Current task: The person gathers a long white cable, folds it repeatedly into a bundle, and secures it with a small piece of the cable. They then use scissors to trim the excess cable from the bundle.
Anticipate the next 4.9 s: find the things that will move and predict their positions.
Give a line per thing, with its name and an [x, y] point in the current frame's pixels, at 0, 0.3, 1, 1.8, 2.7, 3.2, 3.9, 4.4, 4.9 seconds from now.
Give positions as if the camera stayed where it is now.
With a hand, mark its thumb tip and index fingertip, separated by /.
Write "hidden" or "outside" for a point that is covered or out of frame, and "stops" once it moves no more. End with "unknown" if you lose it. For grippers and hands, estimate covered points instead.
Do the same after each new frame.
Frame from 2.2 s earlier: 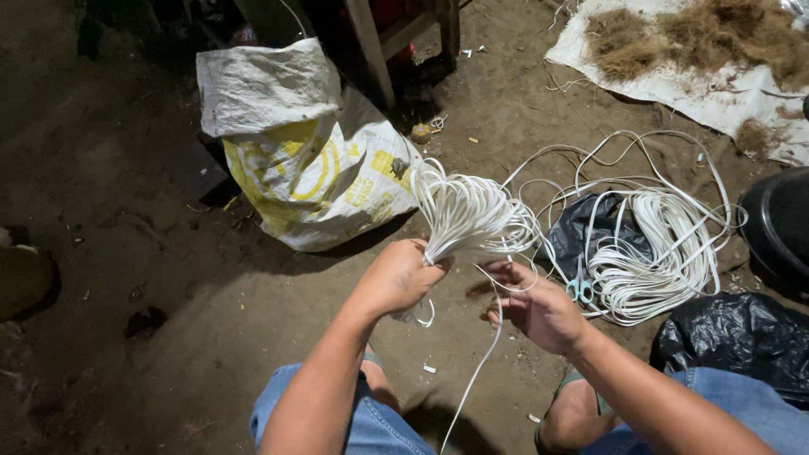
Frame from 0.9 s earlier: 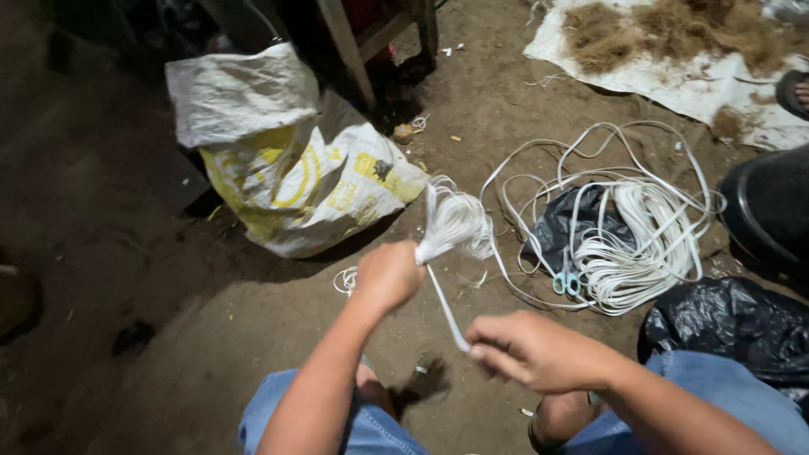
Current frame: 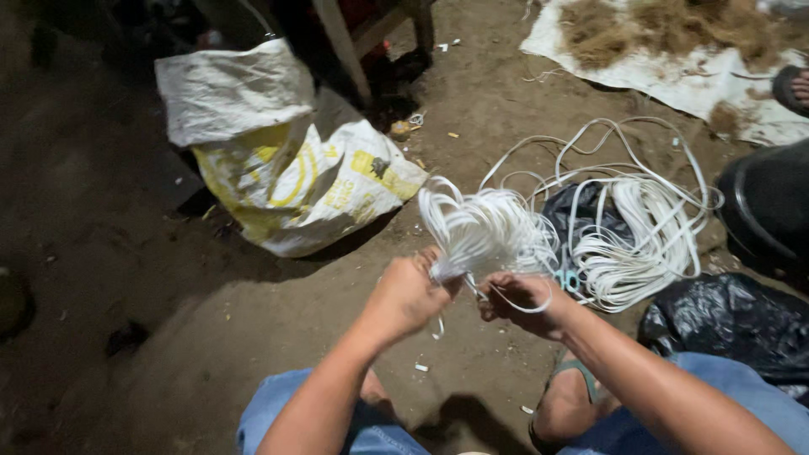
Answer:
folded white cable bundle: [470, 245] [416, 219] [488, 313] [468, 242] [498, 265] [491, 267] [457, 238] [527, 343] [447, 223]
left hand: [451, 287]/[448, 271] [419, 264]/[421, 245] [464, 319]/[462, 304] [448, 284]/[441, 261] [468, 313]/[461, 255] [466, 310]/[465, 307] [429, 280]/[419, 275] [476, 333]/[471, 333] [434, 264]/[431, 248]
right hand: [504, 280]/[486, 286] [489, 298]/[484, 303] [494, 298]/[500, 291] [487, 327]/[464, 305] [470, 292]/[471, 300] [485, 297]/[484, 297] [463, 325]/[467, 323] [499, 286]/[509, 284] [477, 299]/[473, 314]

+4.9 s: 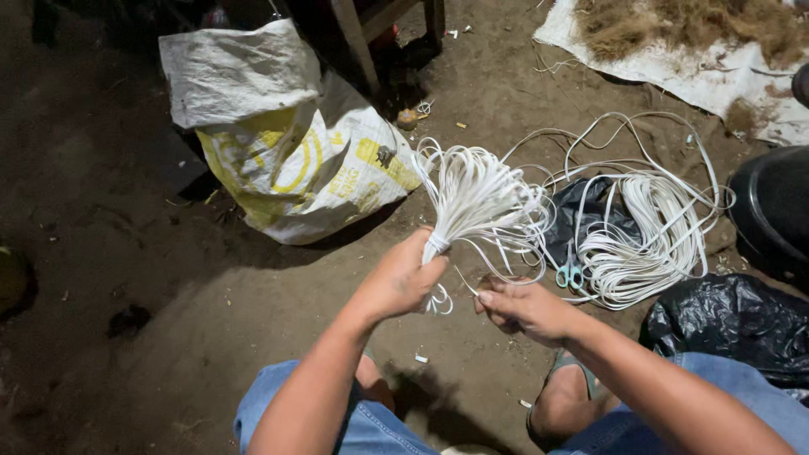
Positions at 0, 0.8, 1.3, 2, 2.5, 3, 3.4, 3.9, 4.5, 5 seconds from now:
folded white cable bundle: [460, 215] [470, 228] [518, 325] [545, 306] [477, 234] [483, 242] [473, 231] [479, 237] stops
left hand: [445, 257]/[442, 240] [448, 268]/[436, 255] [472, 314]/[474, 317] [497, 320]/[509, 293] [471, 262]/[479, 269] [487, 283]/[498, 269] [477, 267]/[480, 242] [476, 275]/[475, 237] [471, 272]/[468, 238] [472, 274]/[461, 238]
right hand: [486, 294]/[482, 308] [489, 306]/[479, 280] [492, 310]/[495, 307] [498, 282]/[493, 283] [505, 274]/[509, 268] [517, 255]/[513, 256] [498, 266]/[496, 256] [498, 272]/[499, 258] [491, 277]/[495, 267] [490, 275]/[496, 266]

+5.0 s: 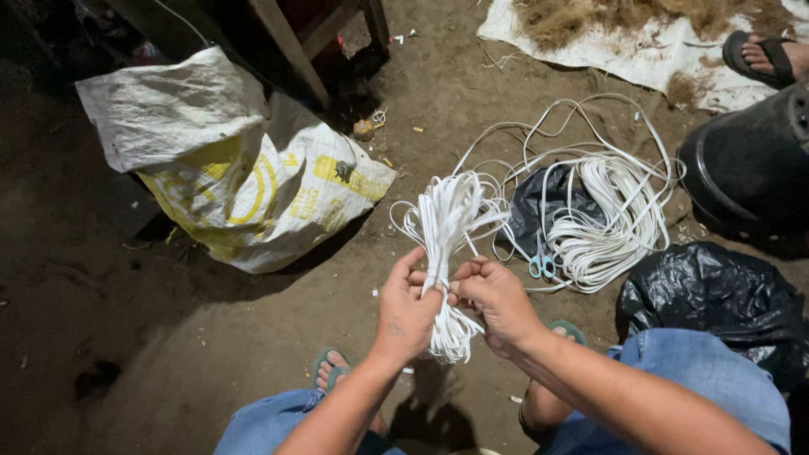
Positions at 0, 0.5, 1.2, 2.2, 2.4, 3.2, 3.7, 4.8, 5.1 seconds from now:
left hand: [439, 285]/[425, 250] [443, 287]/[421, 257] [440, 288]/[430, 264] [440, 288]/[432, 266] [434, 281]/[421, 259] [438, 285]/[427, 263] [435, 289]/[424, 266] [443, 296]/[441, 270] [451, 306]/[454, 288]
right hand: [456, 285]/[461, 275] [459, 289]/[460, 284] [459, 286]/[458, 276] [456, 284]/[468, 267] [453, 283]/[455, 278] [451, 286]/[452, 285] [450, 291]/[452, 290] [459, 277]/[461, 268] [462, 269]/[467, 263]

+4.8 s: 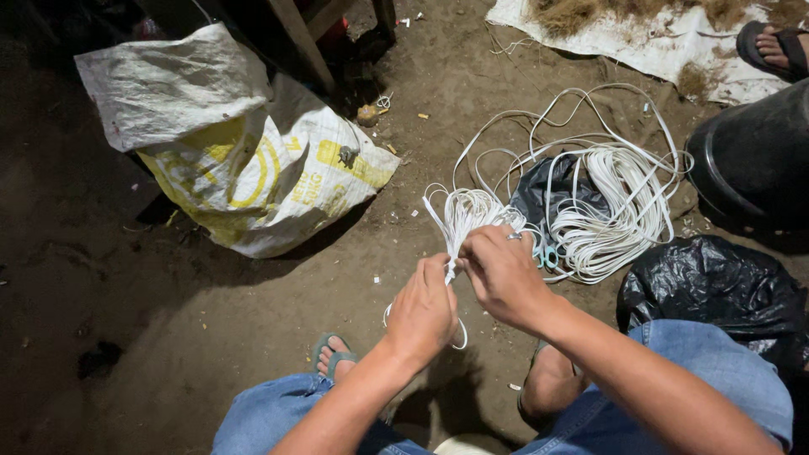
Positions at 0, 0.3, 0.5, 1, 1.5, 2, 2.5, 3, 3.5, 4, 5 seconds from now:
folded white cable bundle: [456, 236] [456, 234] [455, 235] [429, 225] [476, 245] outside outside [771, 438] [764, 400] stops
light blue scissors: [546, 252] [546, 252] [546, 252] [546, 252] [546, 252] [546, 252] [546, 252] [546, 252] [546, 252] [572, 230] [613, 234]
left hand: [446, 284]/[445, 257] [455, 293]/[458, 276] [454, 292]/[455, 274] [425, 257]/[409, 241] [461, 292]/[446, 260] [401, 204]/[384, 195] [397, 223]/[388, 220] [370, 238]/[389, 264] [430, 200]/[403, 161] [429, 232]/[416, 205] [423, 241]/[413, 215]
right hand: [463, 264]/[465, 255] [466, 256]/[471, 250] [467, 256]/[471, 251] [479, 305]/[465, 273] [463, 273]/[440, 257] [771, 379]/[759, 373] outside [751, 442]/outside [614, 235]/[618, 230] [568, 234]/[585, 224] [605, 210]/[606, 215]

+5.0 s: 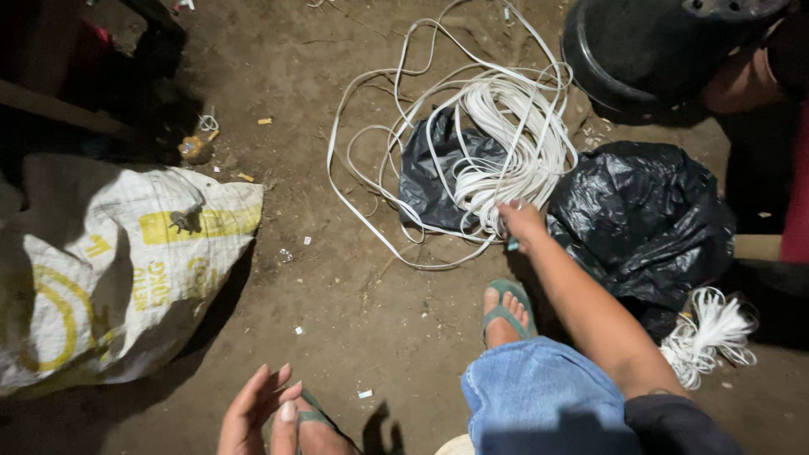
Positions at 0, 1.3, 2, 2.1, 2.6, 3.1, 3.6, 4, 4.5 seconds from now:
light blue scissors: [513, 240] hidden hidden hidden hidden hidden hidden hidden outside
long loose white cable: [512, 152] [417, 393] [327, 437] [324, 429] [367, 352] [398, 392] [412, 399] [493, 360] [476, 334]
left hand: [286, 406]/[262, 376] outside outside outside outside outside outside [159, 424]/[168, 398] outside
right hand: [499, 205]/[503, 208] [342, 400]/[301, 340] [201, 422]/[208, 366] [192, 378]/[196, 328] unknown

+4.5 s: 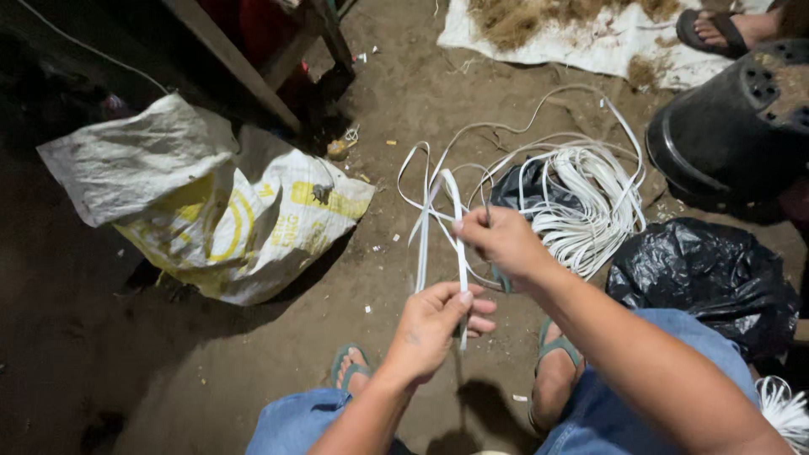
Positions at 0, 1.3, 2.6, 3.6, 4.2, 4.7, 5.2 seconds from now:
light blue scissors: [498, 265] [457, 286] [449, 323] [441, 329] stops
long loose white cable: [584, 205] [570, 221] [564, 221] [560, 223] [561, 220] stops
left hand: [469, 297]/[481, 294] [409, 262]/[411, 246] [395, 251]/[397, 240] [401, 256]/[404, 245] stops
right hand: [459, 224]/[464, 234] [466, 276]/[442, 275] [448, 344]/[439, 319] [437, 345]/[424, 319] [437, 345]/[426, 319] [436, 346]/[426, 319] [442, 342]/[425, 322]

